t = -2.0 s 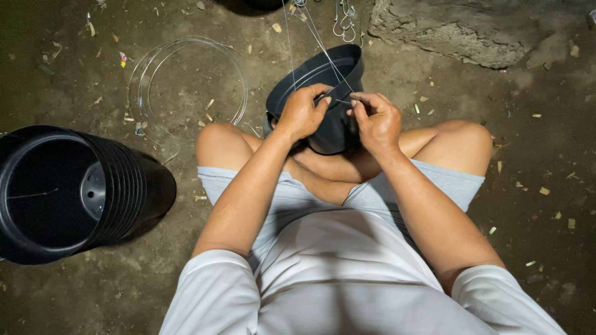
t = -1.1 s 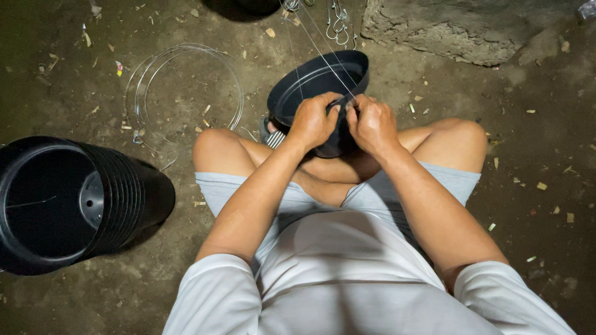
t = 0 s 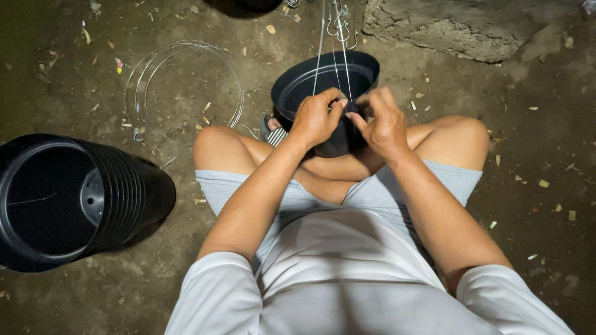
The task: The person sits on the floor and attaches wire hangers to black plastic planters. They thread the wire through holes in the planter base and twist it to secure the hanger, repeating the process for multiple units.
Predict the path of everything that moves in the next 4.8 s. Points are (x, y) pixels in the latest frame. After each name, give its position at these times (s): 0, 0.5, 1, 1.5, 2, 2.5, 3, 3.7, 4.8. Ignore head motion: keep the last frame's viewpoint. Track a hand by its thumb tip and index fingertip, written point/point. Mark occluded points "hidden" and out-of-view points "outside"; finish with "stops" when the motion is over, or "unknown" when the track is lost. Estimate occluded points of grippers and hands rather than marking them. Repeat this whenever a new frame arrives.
three-strand wire hanger with hook: (333, 45) (342, 48) (340, 49) (347, 49) (326, 47) (328, 46) (334, 49) (354, 40) (348, 42)
left hand: (344, 101)/(343, 102) (347, 109)/(343, 104) (344, 115)/(341, 112) (348, 112)/(339, 105) (347, 113)/(343, 109) (347, 98)/(347, 98) stops
right hand: (351, 116)/(360, 103) (349, 118)/(358, 107) (350, 118)/(356, 107) (352, 117)/(357, 104) (349, 103)/(352, 101) (350, 106)/(356, 103) (349, 117)/(355, 112) (341, 100)/(359, 106) (347, 115)/(347, 115)

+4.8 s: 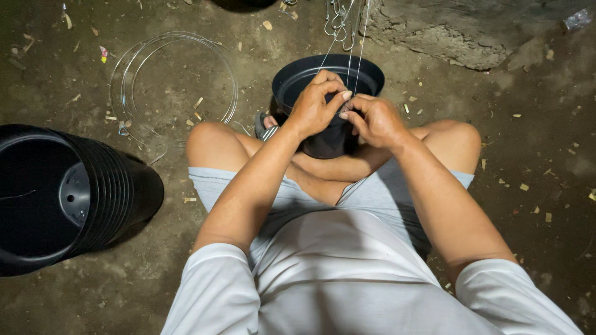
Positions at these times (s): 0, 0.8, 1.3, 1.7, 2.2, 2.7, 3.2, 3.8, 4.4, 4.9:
black plastic planter: (328, 101) (340, 90) (358, 94) (358, 96) (359, 98) (362, 96) (364, 95) (340, 97) (326, 84) (326, 85)
three-strand wire hanger with hook: (350, 42) (332, 41) (383, 43) (395, 54) (373, 79) (370, 69) (367, 64) (392, 69) (278, 63) (281, 44)
left hand: (348, 95)/(345, 94) (327, 9)/outside (393, 5)/(385, 10) outside outside/(443, 12) unknown
right hand: (347, 115)/(346, 114) (371, 126)/(373, 116) (409, 110)/(414, 90) (391, 111)/(408, 96) (337, 138)/(335, 137) (333, 182)/(328, 183) (344, 189)/(339, 190) (368, 171)/(366, 170) (364, 105)/(364, 106) (366, 102)/(367, 105)

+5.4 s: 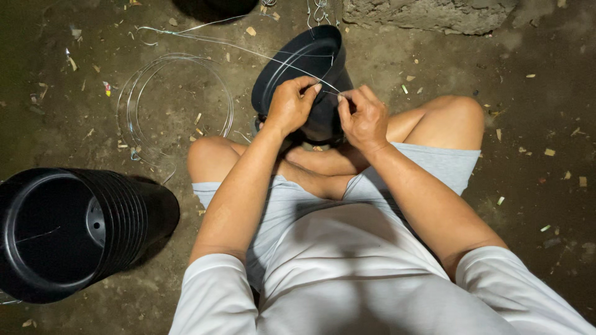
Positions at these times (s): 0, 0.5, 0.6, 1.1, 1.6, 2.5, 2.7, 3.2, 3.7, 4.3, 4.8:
black plastic planter: (303, 83) (304, 83) (304, 82) (306, 85) (313, 88) (317, 89) (317, 87) (322, 86) (313, 87) (316, 88) (319, 88)
three-strand wire hanger with hook: (244, 49) (258, 45) (268, 41) (270, 39) (299, 37) (300, 39) (296, 39) (303, 36) (301, 39) (315, 43) (320, 43)
left hand: (318, 87)/(317, 83) (325, 87)/(320, 83) (325, 86)/(318, 88) (323, 89)/(316, 93) (326, 98)/(319, 97) (328, 108)/(321, 101) (331, 108)/(324, 98) (333, 110)/(332, 96) (335, 96)/(332, 100) (339, 96)/(336, 98) (339, 99)/(337, 99)
right hand: (342, 97)/(343, 97) (329, 102)/(334, 101) (329, 104)/(333, 102) (326, 105)/(337, 92) (329, 112)/(340, 100) (331, 113)/(344, 105) (334, 114)/(344, 102) (334, 102)/(339, 105) (337, 108)/(341, 104) (344, 115)/(343, 115) (336, 113)/(349, 114)

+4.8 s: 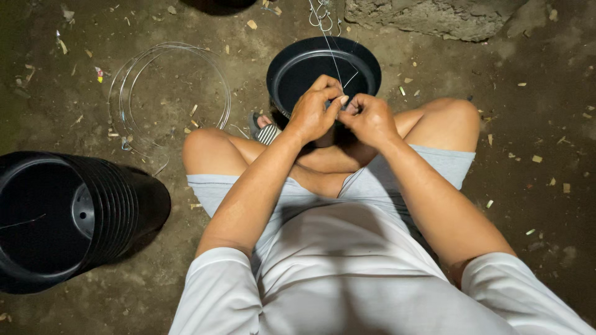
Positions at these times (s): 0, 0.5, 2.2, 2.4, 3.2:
black plastic planter: (324, 88) (324, 87) (326, 80) (325, 78) (338, 74)
three-strand wire hanger with hook: (328, 45) (324, 43) (336, 29) (346, 28) hidden
left hand: (344, 99)/(342, 99) (343, 100)/(341, 100) outside outside unknown
right hand: (340, 115)/(352, 116) (339, 117)/(340, 116) (343, 127)/(349, 95) (357, 118)/(359, 102) (322, 124)/(329, 116)

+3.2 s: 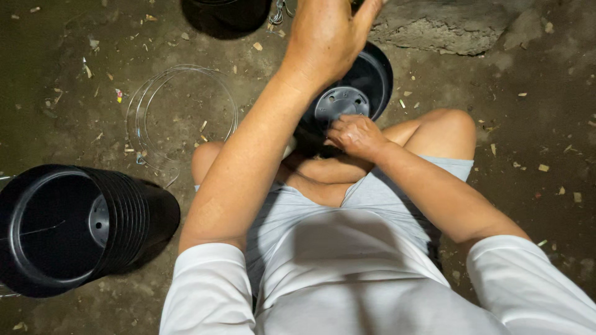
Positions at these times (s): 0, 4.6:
black plastic planter: (345, 96) (24, 269)
right hand: (328, 144)/(335, 136) (89, 292)/(97, 274)

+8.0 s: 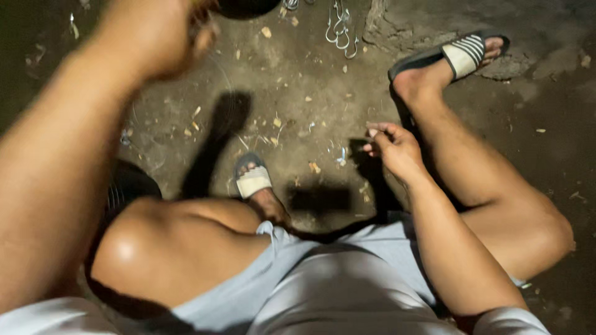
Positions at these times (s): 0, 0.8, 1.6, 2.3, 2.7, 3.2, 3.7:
three-strand wire hanger with hook: (365, 23) outside (248, 106) (206, 65) (194, 80) (196, 94) (182, 72)
right hand: (374, 133)/(368, 128) (348, 57)/(346, 59) (259, 169)/(253, 168) (294, 186)/(285, 189) (299, 192)/(291, 196) (288, 198)/(280, 202) (287, 70)/(279, 36)

